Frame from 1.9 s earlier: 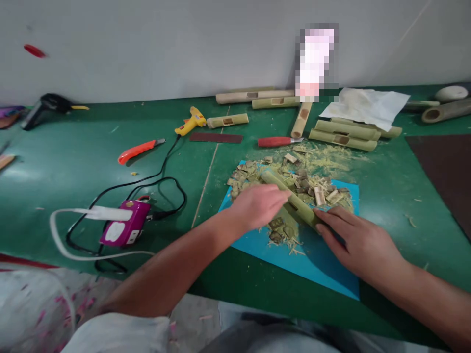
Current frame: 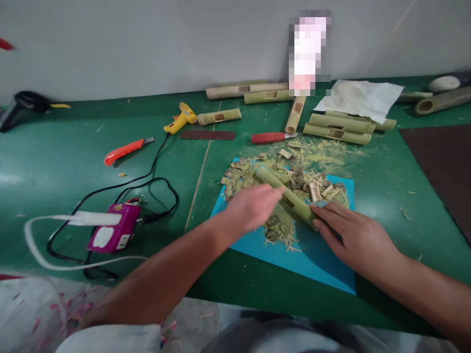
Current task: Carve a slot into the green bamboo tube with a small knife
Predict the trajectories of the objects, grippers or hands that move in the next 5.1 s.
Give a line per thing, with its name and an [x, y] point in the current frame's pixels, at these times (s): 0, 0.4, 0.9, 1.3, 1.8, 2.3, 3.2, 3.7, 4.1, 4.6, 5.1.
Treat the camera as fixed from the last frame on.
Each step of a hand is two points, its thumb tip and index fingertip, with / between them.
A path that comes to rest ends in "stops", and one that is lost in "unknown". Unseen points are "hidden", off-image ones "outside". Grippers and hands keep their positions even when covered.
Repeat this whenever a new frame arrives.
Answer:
left hand: [278, 197]/[283, 191] [275, 194]/[280, 187] [266, 183]/[268, 178] [274, 192]/[277, 185] [269, 188]/[272, 182] [277, 197]/[282, 190] [270, 187]/[273, 183] [278, 198]/[284, 191] [275, 194]/[280, 188] [270, 185]/[272, 182] [272, 188]/[275, 185]

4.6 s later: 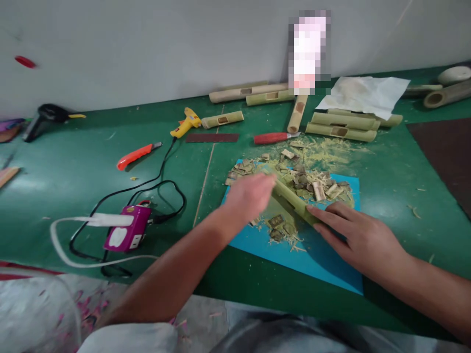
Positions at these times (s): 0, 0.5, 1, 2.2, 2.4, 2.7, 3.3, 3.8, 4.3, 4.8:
left hand: [274, 185]/[276, 181] [276, 187]/[279, 184] [273, 183]/[277, 179] [274, 184]/[277, 180] [278, 189]/[283, 184] [286, 199]/[292, 192] [277, 188]/[280, 184] [281, 196]/[286, 188] [276, 188]/[280, 183] [277, 189]/[281, 184]

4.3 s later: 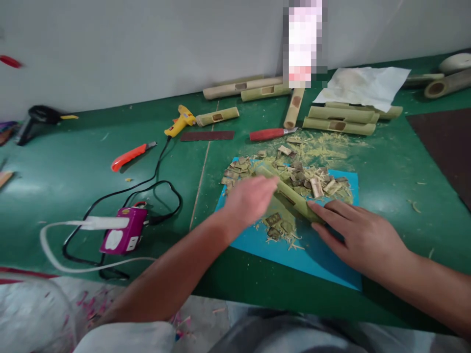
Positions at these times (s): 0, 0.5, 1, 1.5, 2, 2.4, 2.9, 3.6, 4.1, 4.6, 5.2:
left hand: [273, 186]/[277, 181] [274, 187]/[278, 181] [265, 180]/[268, 175] [279, 195]/[285, 187] [271, 183]/[275, 178] [277, 191]/[283, 184] [269, 181]/[273, 178] [268, 181]/[272, 176] [278, 194]/[284, 186] [277, 189]/[282, 183] [280, 193]/[287, 185]

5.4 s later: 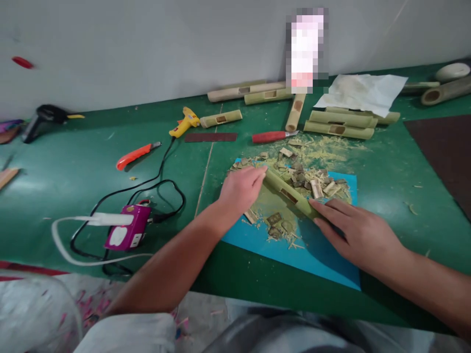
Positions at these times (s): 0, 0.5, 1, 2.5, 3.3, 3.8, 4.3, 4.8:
left hand: [270, 183]/[274, 178] [287, 203]/[294, 194] [272, 185]/[276, 179] [272, 185]/[276, 180] [270, 185]/[274, 178] [286, 204]/[294, 195] [279, 193]/[284, 186] [285, 204]/[295, 195]

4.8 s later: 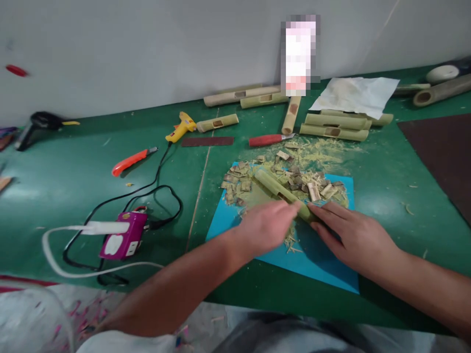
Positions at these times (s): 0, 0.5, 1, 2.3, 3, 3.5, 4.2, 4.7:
left hand: [282, 206]/[291, 196] [273, 192]/[279, 186] [274, 196]/[280, 187] [265, 184]/[269, 178] [264, 182]/[269, 176] [264, 182]/[269, 177] [263, 180]/[268, 176] [266, 183]/[271, 178]

